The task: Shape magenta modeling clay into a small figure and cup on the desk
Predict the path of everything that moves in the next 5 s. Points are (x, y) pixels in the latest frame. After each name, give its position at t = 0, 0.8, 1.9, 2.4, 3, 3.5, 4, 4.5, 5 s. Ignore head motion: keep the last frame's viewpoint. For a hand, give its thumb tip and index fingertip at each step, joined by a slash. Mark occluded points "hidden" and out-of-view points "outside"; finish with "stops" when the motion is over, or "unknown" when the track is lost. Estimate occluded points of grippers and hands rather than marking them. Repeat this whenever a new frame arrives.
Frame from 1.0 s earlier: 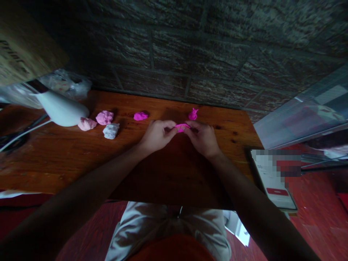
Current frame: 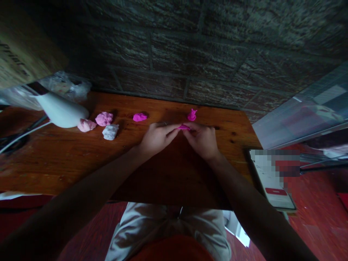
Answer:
magenta clay piece: (184, 128) (179, 128) (176, 135) (176, 130) (176, 130) (180, 129) (179, 131) (180, 133) (180, 134)
left hand: (178, 130)/(184, 127) (178, 126)/(179, 129) (178, 135)/(177, 132) (180, 131)/(178, 127) (181, 131)/(177, 133) (177, 126)/(176, 129) (176, 130)/(175, 132) (176, 139)/(178, 137) (175, 139)/(178, 141)

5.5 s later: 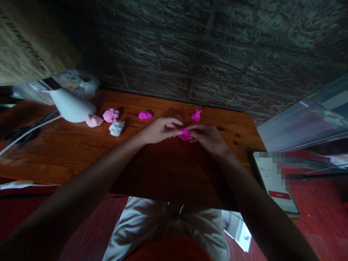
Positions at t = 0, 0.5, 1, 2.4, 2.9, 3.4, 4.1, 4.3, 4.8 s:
left hand: (182, 136)/(185, 127) (181, 134)/(182, 133) (183, 137)/(183, 133) (182, 132)/(182, 132) (181, 133)/(182, 133) (183, 133)/(182, 133) (181, 133)/(184, 132) stops

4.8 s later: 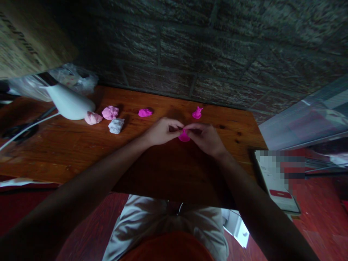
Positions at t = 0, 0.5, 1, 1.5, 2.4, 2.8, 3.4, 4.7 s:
right hand: (186, 132)/(181, 132) (186, 132)/(185, 125) (186, 131)/(184, 131) (186, 133)/(181, 133) (184, 134)/(183, 129) stops

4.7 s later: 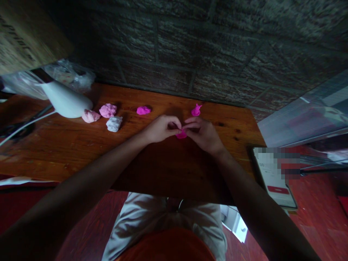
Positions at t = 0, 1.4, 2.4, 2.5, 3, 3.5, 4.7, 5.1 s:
magenta clay piece: (182, 134) (181, 134) (183, 132) (184, 130) (183, 129) (186, 130) (184, 128) (185, 128)
left hand: (182, 132)/(182, 131) (183, 130)/(182, 132) (183, 128)/(184, 128) (182, 122)/(182, 128) (185, 126)/(181, 133) (186, 127)/(182, 134) (181, 127)/(183, 128) (181, 126)/(185, 127)
right hand: (184, 131)/(183, 125) (184, 131)/(184, 124) (183, 131)/(183, 125) (184, 129)/(184, 124) (182, 129)/(180, 128) (186, 129)/(183, 133) (187, 127)/(183, 126) (188, 126)/(182, 125)

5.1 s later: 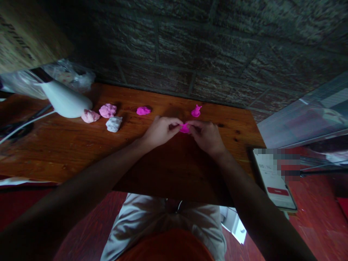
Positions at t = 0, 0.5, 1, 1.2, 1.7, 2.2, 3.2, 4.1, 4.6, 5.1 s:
left hand: (181, 126)/(185, 127) (181, 129)/(184, 129) (181, 127)/(184, 128) (183, 128)/(186, 130) (185, 125)/(181, 133) (182, 127)/(183, 130) (181, 126)/(183, 129) (181, 117)/(180, 120) (186, 122)/(185, 124) (187, 123)/(186, 124)

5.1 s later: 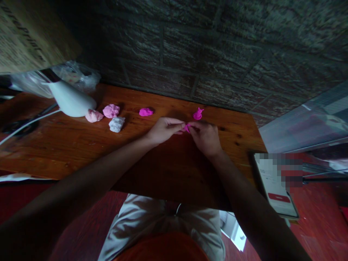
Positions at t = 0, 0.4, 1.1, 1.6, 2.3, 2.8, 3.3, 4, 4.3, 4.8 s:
left hand: (188, 126)/(188, 126) (192, 130)/(193, 126) (190, 132)/(193, 127) (193, 133)/(194, 129) (192, 132)/(192, 128) (192, 132)/(192, 129) (190, 124)/(189, 126) (192, 132)/(192, 127) stops
right hand: (189, 126)/(184, 130) (190, 125)/(186, 122) (192, 126)/(186, 125) (193, 126)/(186, 128) (191, 127)/(185, 125) (191, 127)/(186, 125) (191, 127)/(188, 123) (187, 127)/(186, 132) stops

